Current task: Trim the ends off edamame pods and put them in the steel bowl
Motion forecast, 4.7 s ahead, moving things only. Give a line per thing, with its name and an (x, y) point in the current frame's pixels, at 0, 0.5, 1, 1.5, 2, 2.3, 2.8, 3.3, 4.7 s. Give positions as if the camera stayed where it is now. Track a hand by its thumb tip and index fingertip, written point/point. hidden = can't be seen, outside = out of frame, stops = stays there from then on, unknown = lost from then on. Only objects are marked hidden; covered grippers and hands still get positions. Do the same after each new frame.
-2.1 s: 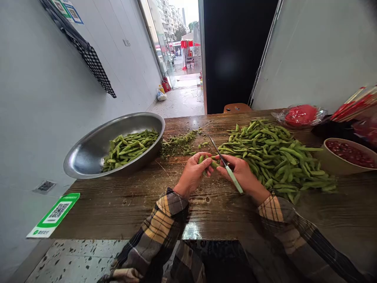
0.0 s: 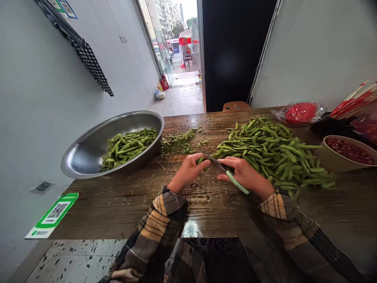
scissors with mint-green handles: (227, 171) (229, 166) (227, 167) (227, 168) (231, 160) (230, 162) (229, 165) (227, 168) (226, 167)
bunch of green edamame pods: (203, 160) (195, 155) (199, 156) (200, 158) (195, 160) (196, 158) (197, 155) (201, 158) (201, 162)
left hand: (212, 161)/(208, 168) (204, 154)/(202, 152) (205, 156)/(202, 153) (207, 157)/(205, 154) (201, 152)/(199, 153) (210, 163)/(213, 160) (205, 153)/(205, 155) (213, 158)/(212, 160) (208, 155)/(206, 155)
right hand: (217, 178)/(215, 165) (218, 170)/(217, 159) (217, 173)/(217, 156) (216, 173)/(216, 160) (221, 161)/(221, 153) (219, 163)/(219, 155) (219, 168)/(218, 155) (217, 174)/(216, 160) (217, 173)/(216, 161)

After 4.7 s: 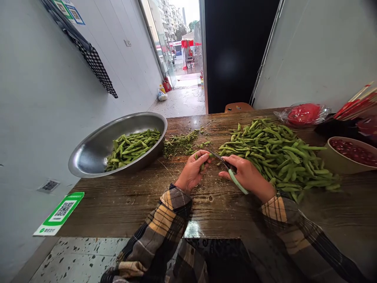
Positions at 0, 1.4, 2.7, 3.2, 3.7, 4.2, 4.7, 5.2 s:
scissors with mint-green handles: (229, 168) (241, 154) (227, 170) (228, 168) (227, 168) (226, 170) (235, 160) (241, 157)
bunch of green edamame pods: (203, 163) (215, 155) (205, 163) (200, 159) (197, 160) (200, 161) (197, 158) hidden
left hand: (210, 155)/(208, 156) (222, 158)/(219, 159) (218, 163)/(217, 167) (211, 160)/(209, 161) (206, 156)/(204, 156) (206, 155)/(203, 157) (206, 155)/(204, 158) (142, 129)/(136, 118)
right hand: (220, 174)/(219, 161) (231, 153)/(231, 146) (218, 178)/(217, 163) (219, 174)/(220, 161) (218, 176)/(218, 159) (218, 176)/(218, 164) (226, 162)/(228, 151) (231, 157)/(232, 147)

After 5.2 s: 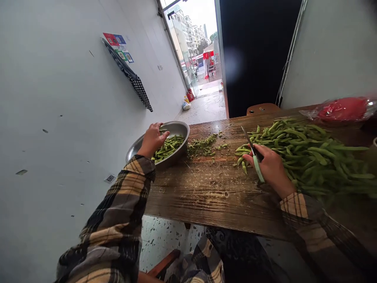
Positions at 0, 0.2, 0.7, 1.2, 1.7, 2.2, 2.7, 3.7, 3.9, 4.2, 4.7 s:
scissors with mint-green handles: (254, 155) (268, 143) (275, 139) (270, 141) (249, 157) (240, 165) (240, 167) (243, 165) stops
small heap of green edamame pods: hidden hidden (247, 148) (240, 163) (229, 166) stops
left hand: (170, 132)/(165, 125) (196, 136)/(195, 130) (255, 150)/(256, 142) (234, 156)/(240, 155) (224, 154)/(225, 150) (228, 158)/(230, 157) (230, 160)/(233, 159) (226, 158)/(226, 160) (220, 154)/(219, 153) (219, 153)/(217, 151) (224, 156)/(223, 156)
right hand: (243, 154)/(246, 146) (258, 142)/(259, 136) (266, 135)/(264, 132) (260, 138)/(258, 134) (239, 157)/(240, 147) (232, 173)/(231, 156) (233, 176)/(230, 159) (236, 170)/(235, 158) (236, 168)/(237, 153) (234, 170)/(235, 154) (236, 168)/(236, 157)

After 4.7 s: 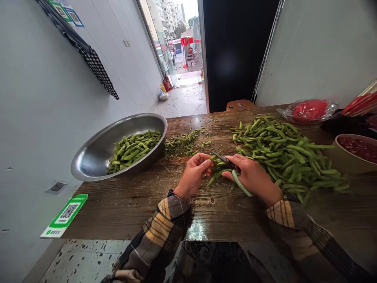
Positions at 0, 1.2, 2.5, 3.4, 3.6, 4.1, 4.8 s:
bunch of green edamame pods: (211, 160) (207, 157) (204, 156) (207, 158) (207, 158) (199, 160) (204, 165)
left hand: (212, 161)/(210, 159) (212, 161)/(210, 159) (206, 156)/(203, 157) (210, 159)/(209, 159) (211, 160)/(209, 160) (198, 156)/(197, 156) (211, 168)/(209, 169)

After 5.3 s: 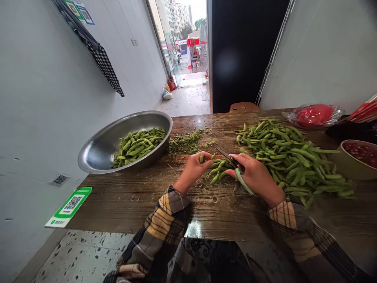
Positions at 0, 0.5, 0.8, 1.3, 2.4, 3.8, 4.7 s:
left hand: (216, 161)/(213, 160) (221, 164)/(221, 170) (221, 165)/(222, 167) (214, 158)/(213, 158) (211, 155)/(210, 155) (219, 161)/(216, 164) (222, 164)/(220, 167)
right hand: (227, 171)/(228, 157) (224, 180)/(222, 160) (225, 179)/(223, 163) (226, 173)/(226, 159) (225, 175)/(224, 162) (225, 176)/(223, 159) (224, 179)/(222, 167)

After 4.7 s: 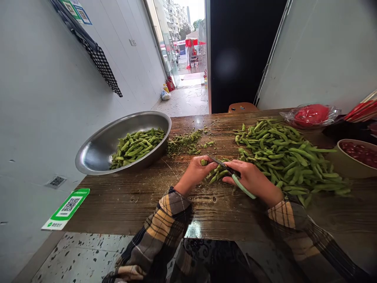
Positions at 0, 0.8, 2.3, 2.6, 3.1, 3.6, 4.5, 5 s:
left hand: (221, 164)/(219, 167) (211, 155)/(210, 157) (221, 167)/(220, 167) (216, 158)/(212, 158) (215, 157)/(215, 158) (220, 163)/(219, 165) (209, 154)/(205, 154) (215, 158)/(211, 158)
right hand: (224, 179)/(221, 167) (223, 176)/(223, 160) (226, 169)/(226, 158) (225, 172)/(227, 157) (225, 176)/(225, 159) (225, 179)/(223, 165) (224, 177)/(224, 160) (224, 174)/(222, 163)

